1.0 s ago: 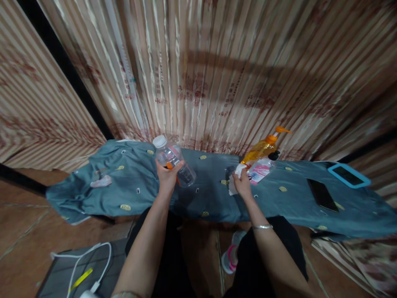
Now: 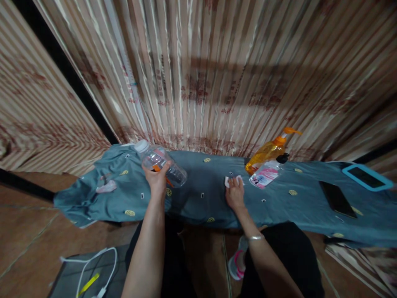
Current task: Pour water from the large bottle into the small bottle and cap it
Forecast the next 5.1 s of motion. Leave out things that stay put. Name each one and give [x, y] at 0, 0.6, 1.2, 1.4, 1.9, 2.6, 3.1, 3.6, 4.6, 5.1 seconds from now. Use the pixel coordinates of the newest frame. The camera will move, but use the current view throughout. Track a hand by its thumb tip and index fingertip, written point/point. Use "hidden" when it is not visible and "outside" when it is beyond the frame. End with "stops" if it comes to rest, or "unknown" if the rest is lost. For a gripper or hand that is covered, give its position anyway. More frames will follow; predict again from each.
clear plastic water bottle with white cap: [161, 164] [173, 163] [179, 160] [182, 160] [182, 161] [181, 157] [181, 159] [182, 160] [186, 163] [186, 163]
white tissue wipe: [233, 181] [235, 208] [237, 203] [209, 205] [219, 167] [242, 203] [224, 209] [214, 202] [228, 202] [228, 202]
left hand: [169, 162]/[150, 157] [181, 162]/[162, 154] [192, 164]/[168, 152] [193, 164]/[175, 155] [194, 167]/[177, 157] [193, 165]/[176, 157] [192, 170]/[178, 161] [194, 172]/[172, 158] [196, 181]/[171, 170] [193, 191]/[171, 178]
right hand: [229, 187]/[225, 179] [245, 220]/[237, 207] [230, 207]/[232, 195] [206, 215]/[200, 202] [217, 168]/[214, 166] [242, 209]/[235, 197] [218, 212]/[209, 202] [212, 218]/[211, 197] [310, 199]/[314, 191] [328, 201]/[337, 197]

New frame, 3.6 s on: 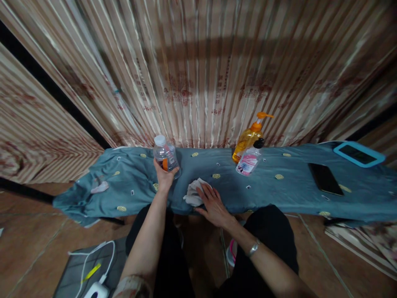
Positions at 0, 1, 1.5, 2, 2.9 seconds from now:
white tissue wipe: [196, 192] [205, 191] stops
black smartphone: [325, 178] [325, 178] [324, 177] [331, 219] [201, 166]
left hand: [179, 167]/[157, 156] [178, 175]/[154, 167] [174, 184]/[154, 174] [200, 217]/[201, 219] [189, 163]/[200, 163]
right hand: [198, 208]/[196, 189] [289, 181]/[296, 173] [313, 182]/[324, 177] [347, 231]/[330, 224] [211, 175]/[215, 163]

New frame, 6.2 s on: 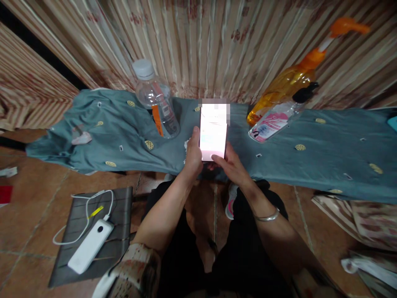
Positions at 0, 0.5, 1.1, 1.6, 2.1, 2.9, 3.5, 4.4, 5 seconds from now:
black smartphone: [213, 132] [212, 134] [219, 139] [222, 141] [221, 142] [222, 141] [226, 143] [227, 147] [222, 146]
right hand: [210, 156]/[212, 143] [209, 155]/[210, 143] [231, 140]/[223, 135] [231, 144]/[222, 138] [229, 154]/[222, 136] [229, 153]/[223, 135] [237, 145]/[228, 136] [238, 141]/[228, 136] [230, 142]/[223, 139]

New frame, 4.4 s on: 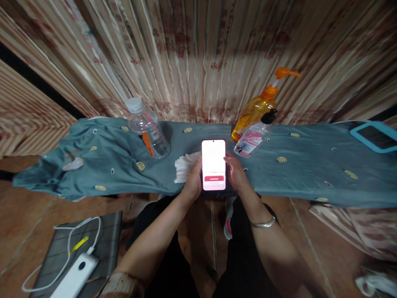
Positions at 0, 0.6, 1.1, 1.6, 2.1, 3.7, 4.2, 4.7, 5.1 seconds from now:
black smartphone: [213, 165] [209, 164] [210, 163] [209, 163] [201, 159] [197, 156] [197, 156] [198, 154] [194, 152]
left hand: [201, 154]/[212, 155] [194, 153]/[207, 155] [194, 154]/[208, 155] [194, 154]/[206, 154] [186, 148]/[201, 151] [182, 149]/[198, 151] [181, 148]/[197, 152] [182, 146]/[197, 150] [179, 142]/[194, 146]
right hand: [222, 158]/[214, 154] [216, 160]/[210, 157] [217, 158]/[212, 159] [217, 157]/[214, 157] [212, 163]/[204, 160] [204, 170]/[198, 170] stops

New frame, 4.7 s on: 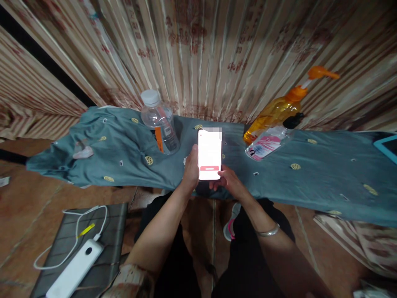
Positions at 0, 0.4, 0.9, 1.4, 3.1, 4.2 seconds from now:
black smartphone: [210, 154] [206, 151] [206, 150] [204, 151] [218, 162] [214, 158]
left hand: [194, 144]/[208, 149] [191, 139]/[206, 144] [191, 139]/[205, 143] [188, 139]/[203, 144] [206, 150]/[217, 155] [200, 145]/[213, 154]
right hand: [216, 173]/[208, 168] [214, 172]/[207, 167] [211, 169]/[205, 170] [208, 168]/[202, 170] [217, 165]/[216, 161] [225, 156]/[216, 156]

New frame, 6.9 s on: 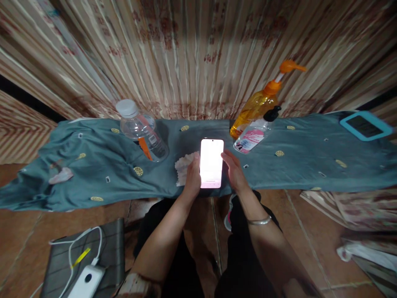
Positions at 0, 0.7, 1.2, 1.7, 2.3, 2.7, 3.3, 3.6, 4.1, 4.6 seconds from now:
black smartphone: [212, 163] [216, 164] [217, 163] [211, 158] [209, 158] [209, 157] [207, 156] stops
right hand: [220, 153]/[214, 151] [224, 156]/[216, 151] [226, 156]/[219, 153] [222, 160]/[214, 155] [216, 162]/[208, 158] [217, 162]/[210, 160] [214, 164]/[207, 162] [213, 165]/[207, 165] stops

